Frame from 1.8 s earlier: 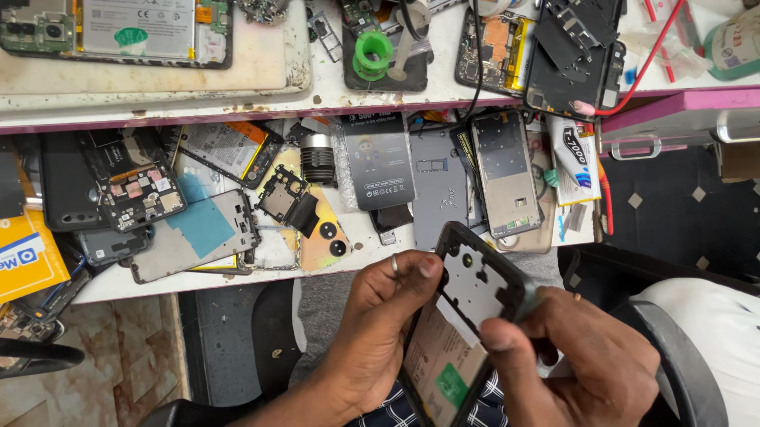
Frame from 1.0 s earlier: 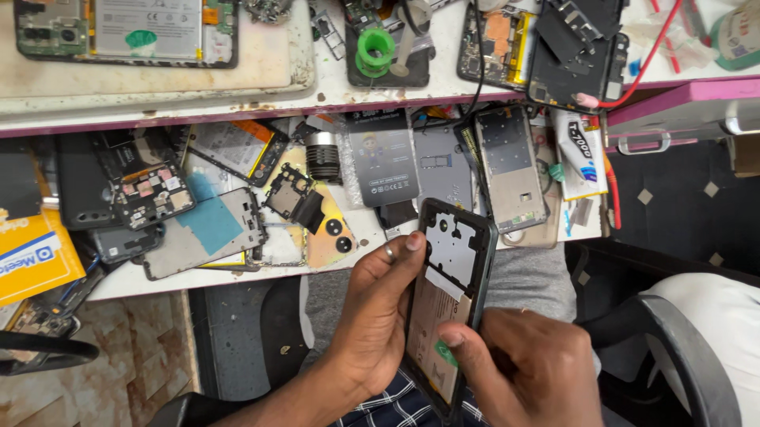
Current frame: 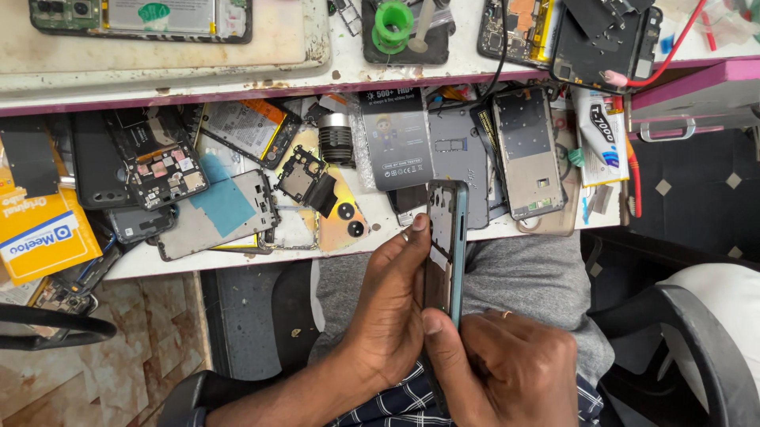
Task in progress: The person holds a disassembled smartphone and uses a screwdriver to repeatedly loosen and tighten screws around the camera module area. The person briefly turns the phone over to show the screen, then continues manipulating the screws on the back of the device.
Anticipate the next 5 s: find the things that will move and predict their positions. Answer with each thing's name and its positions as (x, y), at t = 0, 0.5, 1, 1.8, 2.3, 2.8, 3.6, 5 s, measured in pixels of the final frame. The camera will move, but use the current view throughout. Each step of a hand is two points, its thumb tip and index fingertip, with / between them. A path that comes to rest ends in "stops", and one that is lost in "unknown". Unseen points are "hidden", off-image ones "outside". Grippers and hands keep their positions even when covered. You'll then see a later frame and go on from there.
smartphone with exposed battery and green sticker: (444, 285) (423, 268) (419, 258) (385, 265) (424, 268) (482, 312) (496, 328) (442, 280)
left hand: (416, 220)/(448, 237) (395, 212)/(418, 230) (397, 213)/(427, 239) (371, 231)/(398, 226) (431, 239)/(463, 239) (488, 275)/(491, 209) (487, 283)/(480, 233) (393, 180)/(404, 155)
right hand: (435, 307)/(466, 371) (399, 362)/(466, 387) (416, 340)/(462, 397) (397, 379)/(432, 366) (458, 337)/(449, 284) (500, 382)/(501, 354) (509, 390)/(505, 358) (496, 397)/(497, 323)

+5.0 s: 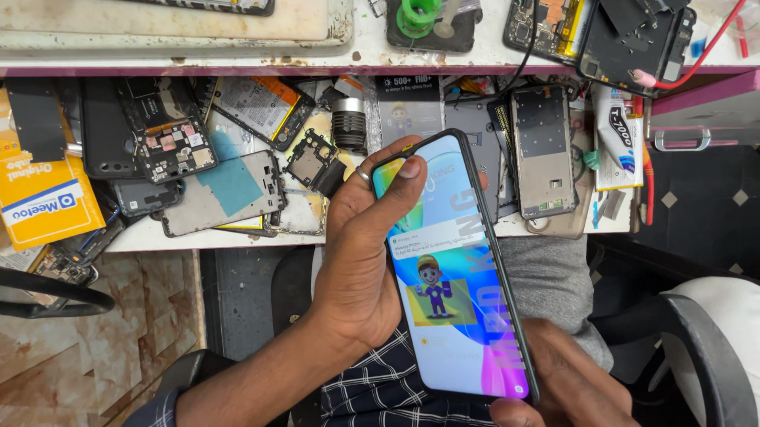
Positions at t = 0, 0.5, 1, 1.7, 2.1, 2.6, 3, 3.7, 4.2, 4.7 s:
smartphone with exposed battery and green sticker: (455, 273) (456, 277) (452, 288) (449, 272) (451, 272) (461, 282) (454, 281) (465, 271) (428, 267) (432, 281)
left hand: (415, 165)/(426, 142) (418, 169)/(429, 142) (414, 183)/(431, 159) (442, 194)/(435, 182) (443, 191)/(439, 185) (458, 203)/(453, 189) (453, 200)/(446, 181) (433, 202)/(466, 194) (367, 185)/(472, 199) (386, 204)/(474, 214)
right hand: (500, 394)/(504, 321) (506, 385)/(522, 326) (499, 377)/(508, 326) (472, 340)/(524, 276) (479, 339)/(526, 284) (479, 380)/(532, 300) (477, 368)/(529, 297) (459, 321)/(482, 299) (463, 334)/(470, 313) (694, 241)/(699, 227)

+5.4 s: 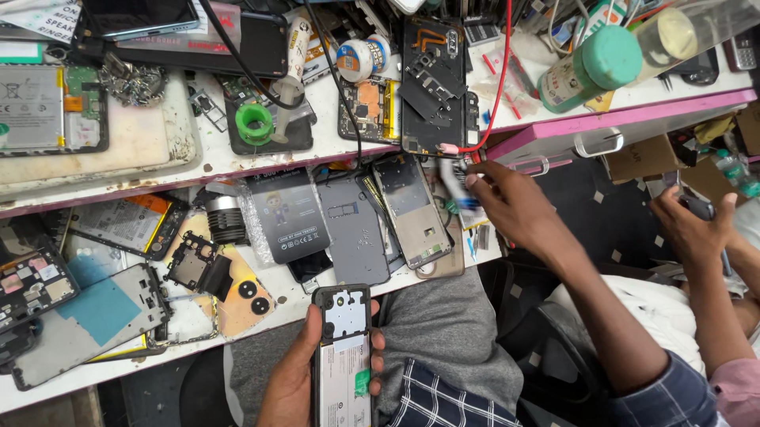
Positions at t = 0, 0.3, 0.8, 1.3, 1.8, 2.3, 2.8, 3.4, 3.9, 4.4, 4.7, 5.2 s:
smartphone with exposed battery and green sticker: (344, 365) (346, 360) (344, 358) (343, 360) (346, 357) (347, 355) (336, 354) (300, 372) (320, 356) (317, 350) (325, 351) (341, 370)
T-7000 glue tube: (457, 185) (435, 186) (441, 181) stops
loose white battery with yellow edges: (473, 202) (473, 202) (473, 200) (447, 199) (410, 191) stops
silver precision screwdriver with red cap: hidden hidden hidden hidden hidden hidden hidden (413, 244) (411, 247) (407, 249) (421, 267) (426, 301)
left hand: (306, 309)/(372, 310) (311, 303)/(374, 307) (309, 298)/(375, 303) (308, 296)/(375, 301) (309, 295)/(378, 300) (311, 293)/(378, 297) (299, 289)/(366, 293) (245, 311)/(325, 299) (269, 298)/(347, 294) (272, 299)/(340, 285) (286, 299)/(347, 290) (296, 312)/(374, 307)
right hand: (476, 184)/(475, 179) (470, 197)/(482, 165) (473, 184)/(483, 173) (461, 213)/(461, 163) (428, 194)/(434, 180) (493, 174)/(492, 160) (489, 188)/(499, 144) (407, 249)/(424, 238) (394, 251)/(413, 240) (401, 250)/(423, 238) (420, 261)/(445, 249) (426, 297)/(449, 278)

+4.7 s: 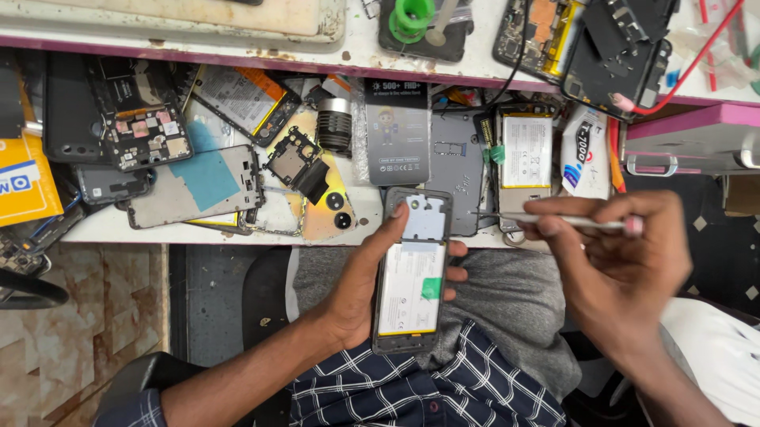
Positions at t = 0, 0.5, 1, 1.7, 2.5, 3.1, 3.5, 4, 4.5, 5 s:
smartphone with exposed battery and green sticker: (412, 272) (430, 293) (432, 295) (429, 293) (426, 295) (425, 293) (426, 295) (429, 298) (428, 308) (423, 302)
silver precision screwdriver with red cap: (560, 221) (553, 258) (534, 256) (517, 299) (514, 292) (519, 270) (512, 291) (510, 284) (507, 276) (511, 269)
left hand: (397, 207)/(447, 223) (409, 221)/(479, 247) (411, 223)/(482, 248) (401, 224)/(467, 256) (397, 219)/(469, 273) (388, 220)/(462, 254) (389, 220)/(468, 250) (391, 221)/(473, 259) (403, 224)/(478, 269) (397, 217)/(473, 257)
right hand: (560, 214)/(602, 209) (553, 254)/(594, 242) (534, 250)/(574, 239) (502, 308)/(542, 287) (479, 304)/(532, 272) (491, 280)/(544, 264) (487, 302)/(515, 283) (497, 300)/(511, 275) (482, 321)/(495, 265) (493, 304)/(518, 257)

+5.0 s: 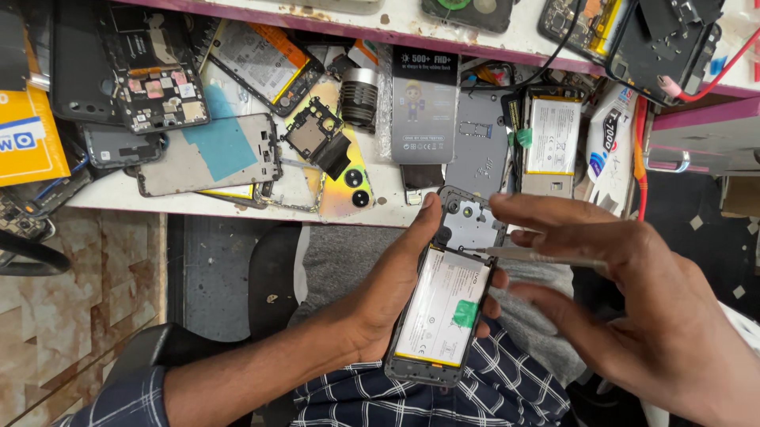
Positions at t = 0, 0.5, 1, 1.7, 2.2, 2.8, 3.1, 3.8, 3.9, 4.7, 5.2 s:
smartphone with exposed battery and green sticker: (446, 288) (449, 293) (450, 303) (439, 290) (435, 278) (434, 271) (454, 280) stops
silver precision screwdriver with red cap: (556, 257) (562, 253) (557, 259) (535, 260) (559, 186) (601, 192) (569, 231) (559, 230) (559, 230) (557, 228) (547, 256)
left hand: (424, 197)/(500, 244) (431, 198)/(496, 258) (438, 212)/(498, 267) (424, 202)/(485, 253) (417, 195)/(476, 242) (413, 188)/(477, 231) (433, 196)/(510, 235) (445, 206)/(509, 253) (443, 206)/(509, 252) (444, 207)/(509, 256) (440, 206)/(501, 247)
right hand: (533, 294)/(565, 246) (524, 289)/(573, 240) (512, 299)/(559, 244) (514, 265)/(560, 254) (537, 185)/(566, 181) (589, 179)/(628, 177) (568, 223)/(603, 210) (550, 227)/(581, 211) (552, 227)/(582, 211) (550, 224)/(581, 208) (536, 256)/(576, 249)

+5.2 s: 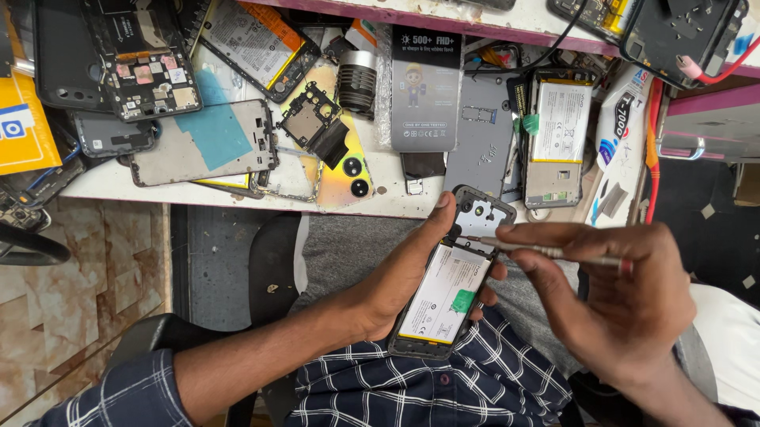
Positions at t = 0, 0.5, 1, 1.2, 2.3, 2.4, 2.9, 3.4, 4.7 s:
smartphone with exposed battery and green sticker: (452, 274) (451, 274) (449, 274) (448, 274) (447, 294) (447, 294) (445, 303) (449, 306) (461, 292)
silver precision screwdriver with red cap: (550, 251) (532, 273) (522, 281) (518, 284) (513, 281) (513, 276) (522, 268) (527, 272) (560, 289)
left hand: (439, 197)/(502, 240) (435, 194)/(495, 241) (433, 197)/(491, 247) (433, 196)/(490, 247) (439, 211)/(494, 269) (441, 208)/(494, 275) (442, 215)/(494, 278) (450, 216)/(497, 277) (436, 209)/(510, 250)
right hand: (538, 250)/(581, 244) (511, 277)/(506, 271) (501, 271)/(543, 264) (498, 277)/(538, 269) (489, 303)/(518, 266) (493, 291)/(520, 267) (496, 277)/(528, 260) (516, 289)/(540, 264) (561, 295)/(584, 277)

